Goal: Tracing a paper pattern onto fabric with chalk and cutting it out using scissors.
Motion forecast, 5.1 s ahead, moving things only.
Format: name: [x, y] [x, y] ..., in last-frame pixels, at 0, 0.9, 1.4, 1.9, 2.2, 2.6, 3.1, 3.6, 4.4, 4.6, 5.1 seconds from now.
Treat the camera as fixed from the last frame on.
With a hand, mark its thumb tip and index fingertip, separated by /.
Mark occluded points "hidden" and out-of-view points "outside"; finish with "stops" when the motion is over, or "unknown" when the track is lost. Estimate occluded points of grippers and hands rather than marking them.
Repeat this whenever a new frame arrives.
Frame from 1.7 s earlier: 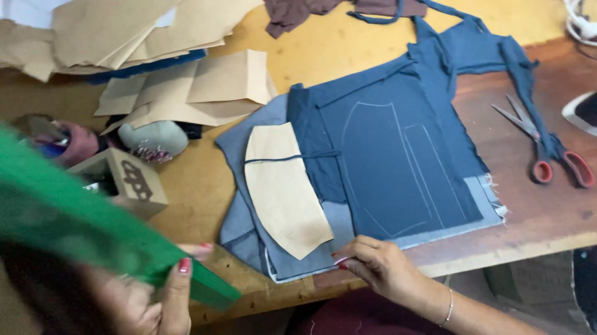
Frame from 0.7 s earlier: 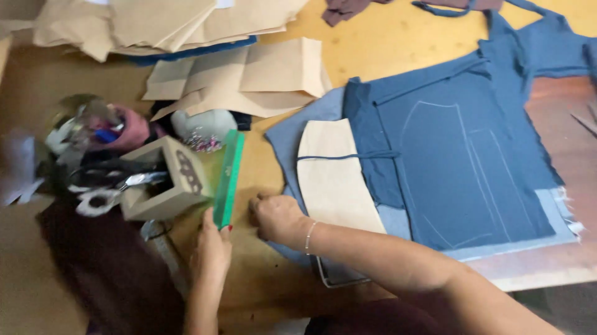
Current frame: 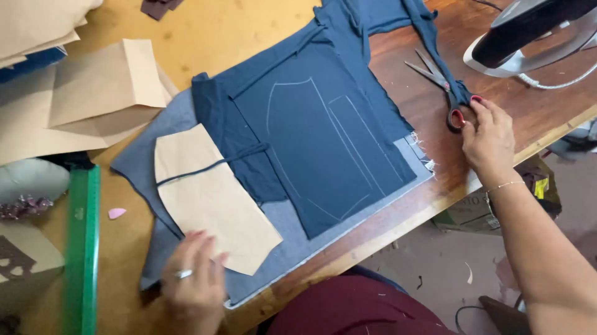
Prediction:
red and black handled scissors: [448, 87] [476, 219] [472, 190] hidden hidden hidden [568, 275] [458, 238] [418, 209] stops
blue fabric scrap with long tail: [396, 14] [421, 91] [429, 103] [418, 100] [404, 93] [537, 268] [520, 186] [520, 186] hidden hidden hidden
left hand: [220, 254]/[211, 244] [389, 178]/[396, 186] [417, 166]/[439, 153] [438, 93]/[443, 76] [438, 87]/[438, 87] outside [498, 197]/[495, 196] [387, 177]/[388, 184] [379, 183]/[357, 138] [383, 192]/[350, 137] [382, 195]/[348, 137]
right hand: [466, 123]/[469, 107] [482, 266]/[461, 233] [488, 235]/[460, 221] [551, 289]/[517, 255] unknown

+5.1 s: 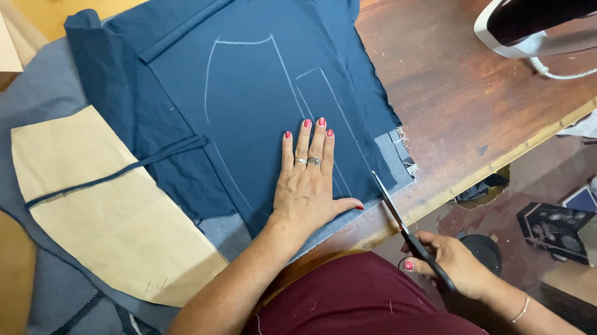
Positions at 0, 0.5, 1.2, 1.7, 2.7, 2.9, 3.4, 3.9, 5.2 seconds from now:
red and black handled scissors: [404, 228] [400, 219] [394, 203] [391, 191] [381, 172] [380, 169] [372, 151] [367, 137] [356, 112]
left hand: [365, 205]/[331, 129] [365, 205]/[330, 128] [366, 204]/[329, 128] [365, 204]/[328, 127] [345, 167]/[308, 90] [345, 168]/[307, 88] [345, 168]/[306, 87] [340, 173]/[307, 91] [339, 171]/[306, 89]
right hand: [403, 263]/[410, 255] [396, 255]/[410, 248] [389, 239]/[402, 236] [385, 228]/[390, 214] [375, 208]/[398, 205] [375, 202]/[395, 202] [367, 185]/[386, 186] [360, 174]/[373, 174] [349, 151]/[366, 152]

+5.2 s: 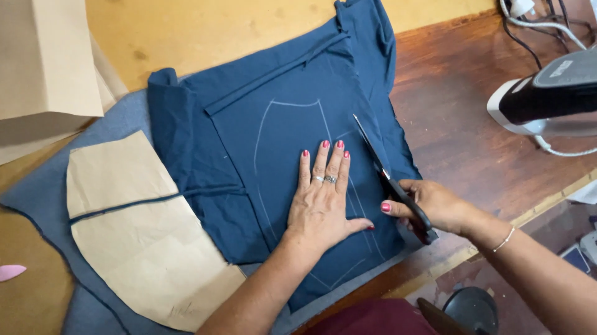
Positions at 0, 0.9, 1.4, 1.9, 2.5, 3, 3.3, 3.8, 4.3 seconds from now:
red and black handled scissors: [385, 175] [414, 297] [403, 295] [401, 294] [397, 287] [396, 284] [395, 277] [390, 262] [385, 251]
left hand: [370, 230]/[347, 154] [381, 264]/[362, 208] [372, 265]/[359, 205] [372, 268]/[359, 199] [373, 269]/[357, 198] [374, 271]/[351, 195] [374, 271]/[349, 194] [375, 271]/[348, 193] [364, 243]/[345, 186]
right hand: [379, 210]/[392, 212] outside/[418, 314] outside/[409, 326] [395, 332]/[408, 327] [390, 324]/[399, 316] [388, 321]/[411, 320] [387, 313]/[396, 297] [381, 300]/[402, 300] [375, 286]/[398, 287]

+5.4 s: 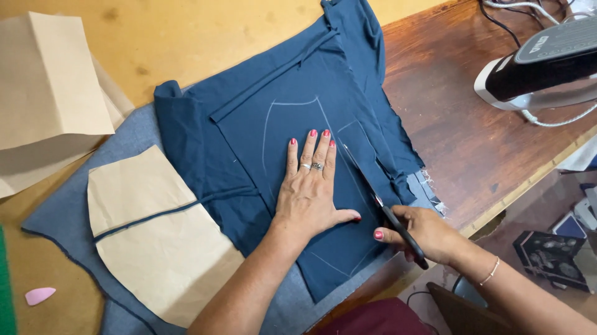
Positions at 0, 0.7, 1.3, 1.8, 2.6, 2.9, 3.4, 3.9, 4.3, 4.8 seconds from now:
red and black handled scissors: [379, 200] [374, 189] [367, 179] [361, 175] [437, 184] [440, 195] [417, 183] [383, 160] [381, 151] [374, 152]
large chalk-marked blue fabric: [297, 163] [297, 163] [297, 163] [297, 163] [296, 162] [276, 179] [277, 183] [277, 174] stops
narrow rectangular blue fabric strip: [375, 172] [375, 172] [375, 172] [375, 172] [375, 172] [375, 172] [331, 192] [346, 198] [341, 189] [339, 187]
grey denim-covered pad: [266, 270] [266, 270] [266, 270] [266, 270] [267, 270] [190, 288] [189, 310] stops
curved brown paper pattern: [159, 237] [159, 237] [159, 237] [159, 237] [159, 237] [96, 232] [107, 233] stops
left hand: [357, 220]/[333, 143] [358, 221]/[331, 141] [357, 218]/[333, 142] [362, 215]/[332, 142] [381, 258]/[353, 208] [316, 312]/[309, 250] [345, 222]/[346, 211] [354, 216]/[354, 213] [352, 211]/[352, 208] [350, 211]/[351, 209]
right hand: [374, 237]/[387, 237] [367, 222]/[381, 225] [359, 211]/[377, 219] [354, 205]/[373, 213] [440, 221]/[444, 213] [456, 230]/[452, 214] [449, 204]/[440, 195] [414, 177]/[408, 173] [416, 161]/[405, 160] [409, 166]/[397, 163]

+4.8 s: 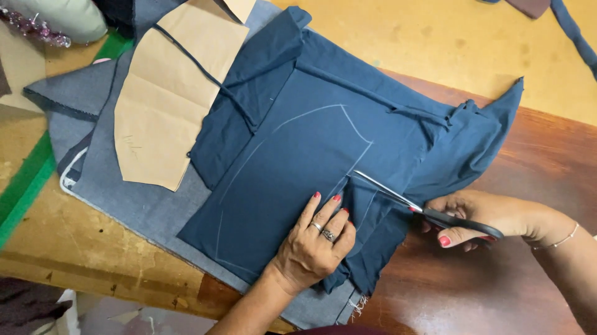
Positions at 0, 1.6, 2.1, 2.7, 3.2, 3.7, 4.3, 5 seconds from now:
red and black handled scissors: [414, 207] hidden hidden [438, 306] [451, 276] [361, 255] outside outside
large chalk-marked blue fabric: [315, 160] [315, 160] [315, 160] [315, 160] [315, 160] [320, 163] [334, 180] [335, 173]
narrow rectangular blue fabric strip: [356, 207] [228, 189] [242, 218] [330, 91] outside hidden hidden hidden
grey denim-covered pad: [187, 200] [187, 200] [187, 200] [187, 200] [187, 200] [177, 204] [234, 236] [235, 230]
curved brown paper pattern: [173, 93] [173, 93] [173, 93] [173, 93] [173, 93] [176, 93] [197, 140] [197, 140]
left hand: [347, 227]/[349, 228] [209, 169]/[231, 157] [203, 182]/[220, 173] outside [268, 296]/[264, 290] [286, 328]/[273, 332] [312, 296]/[298, 297] [312, 306]/[345, 242]

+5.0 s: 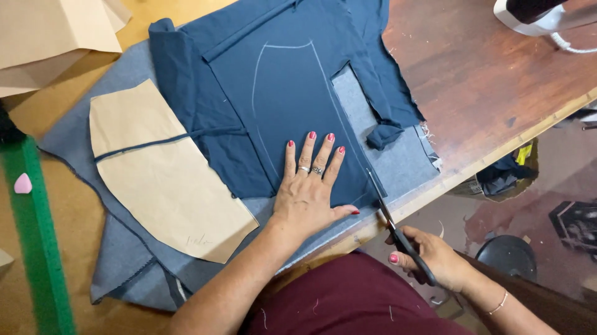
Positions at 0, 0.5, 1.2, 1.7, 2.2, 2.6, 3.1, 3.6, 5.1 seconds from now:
red and black handled scissors: [390, 222] [389, 222] [385, 213] [381, 205] [379, 191] [372, 179] [364, 168] [355, 153] [341, 118]
left hand: [357, 210]/[342, 146] [356, 211]/[341, 146] [355, 210]/[338, 145] [356, 210]/[333, 141] [333, 147]/[323, 86] [331, 147]/[321, 84] [332, 148]/[319, 82] [331, 147]/[313, 78] [327, 149]/[308, 76]
right hand: [388, 256]/[396, 251] [387, 256]/[392, 252] [378, 249]/[392, 242] [373, 238]/[394, 237] [368, 222]/[395, 223] [359, 207]/[389, 210] [354, 198]/[376, 201] [343, 182]/[371, 188] [326, 143]/[348, 158]

